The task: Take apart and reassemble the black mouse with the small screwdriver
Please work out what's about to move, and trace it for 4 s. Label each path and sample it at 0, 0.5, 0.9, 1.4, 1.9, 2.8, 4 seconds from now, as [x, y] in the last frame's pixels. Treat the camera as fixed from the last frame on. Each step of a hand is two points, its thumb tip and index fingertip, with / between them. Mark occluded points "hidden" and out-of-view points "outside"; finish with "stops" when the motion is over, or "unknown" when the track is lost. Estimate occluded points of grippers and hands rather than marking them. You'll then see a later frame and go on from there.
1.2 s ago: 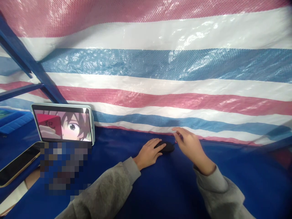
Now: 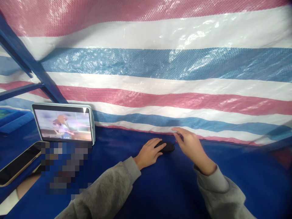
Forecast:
right hand: [176, 133]/[172, 130] [178, 136]/[172, 129] [177, 134]/[172, 129] [178, 133]/[173, 129] [178, 133]/[173, 129] [178, 134]/[173, 128] [182, 137]/[177, 129]

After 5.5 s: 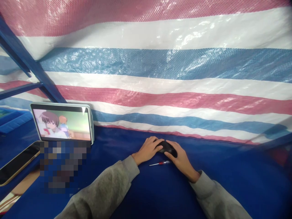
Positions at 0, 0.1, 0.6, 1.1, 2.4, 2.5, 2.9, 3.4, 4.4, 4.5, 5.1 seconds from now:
black mouse top shell: [167, 147] [166, 147] [166, 149] [166, 144] [164, 139] [164, 139] [166, 138] stops
small green and brown circuit board: hidden hidden hidden [163, 150] [163, 150] [163, 150] [163, 150] [165, 148] [166, 143] stops
left hand: [162, 147]/[165, 140] [163, 149]/[165, 140] [163, 158]/[164, 142] [162, 146]/[163, 139] [157, 142]/[157, 132] [158, 143]/[158, 134] [161, 153]/[162, 147] [160, 148]/[162, 143] [164, 147]/[165, 140] stops
right hand: [166, 151]/[166, 141] [166, 151]/[166, 142] [166, 155]/[166, 143] [171, 147]/[170, 140] [172, 146]/[169, 139] [172, 146]/[169, 139] [173, 146]/[170, 140] [170, 149]/[168, 142] stops

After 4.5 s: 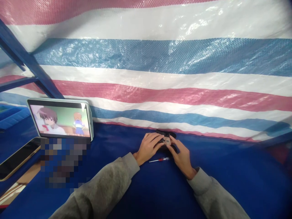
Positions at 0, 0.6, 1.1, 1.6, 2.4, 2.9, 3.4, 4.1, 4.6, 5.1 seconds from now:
right hand: [169, 145]/[169, 136] [170, 146]/[169, 138] [171, 146]/[170, 138] [171, 147]/[169, 138] [172, 146]/[170, 148] [172, 146]/[170, 147] [170, 146]/[170, 138] [170, 147]/[170, 137] stops

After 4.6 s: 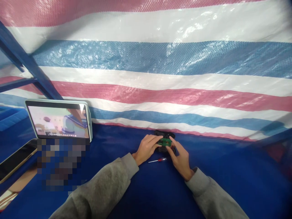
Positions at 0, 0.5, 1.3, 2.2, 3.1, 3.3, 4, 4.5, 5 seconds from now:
black mouse top shell: [165, 134] [165, 134] [165, 134] [165, 134] [165, 136] [165, 136] [164, 136] [165, 139] [164, 143]
small green and brown circuit board: [165, 142] [165, 142] [167, 145] [164, 147] [163, 148] [163, 148] [163, 148] [163, 148] hidden
left hand: [161, 144]/[163, 137] [161, 145]/[164, 136] [161, 147]/[165, 140] [160, 149]/[160, 144] [161, 148]/[160, 144] [161, 148]/[160, 144] [161, 146]/[160, 143] [157, 142]/[158, 131] [161, 148]/[162, 136]
right hand: [169, 147]/[169, 137] [170, 147]/[171, 137] [170, 148]/[168, 151] [174, 146]/[169, 142] [172, 143]/[170, 139] [173, 142]/[171, 140] [172, 142]/[172, 141] [174, 144]/[175, 143] [175, 143]/[174, 144]

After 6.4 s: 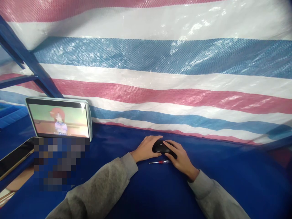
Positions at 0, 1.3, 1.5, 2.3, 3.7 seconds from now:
small red-handled screwdriver: [160, 162] [160, 162] [160, 162] [160, 162] [165, 129]
black mouse base: [164, 151] [164, 150] [165, 148] [165, 143] [163, 141]
left hand: [161, 155]/[163, 137] [163, 153]/[162, 137] [162, 148]/[160, 135] [162, 146]/[165, 140] [154, 137]/[155, 136]
right hand: [167, 153]/[164, 142] [167, 152]/[165, 141] [169, 151]/[167, 140] [174, 160]/[172, 157] [171, 126]/[172, 126]

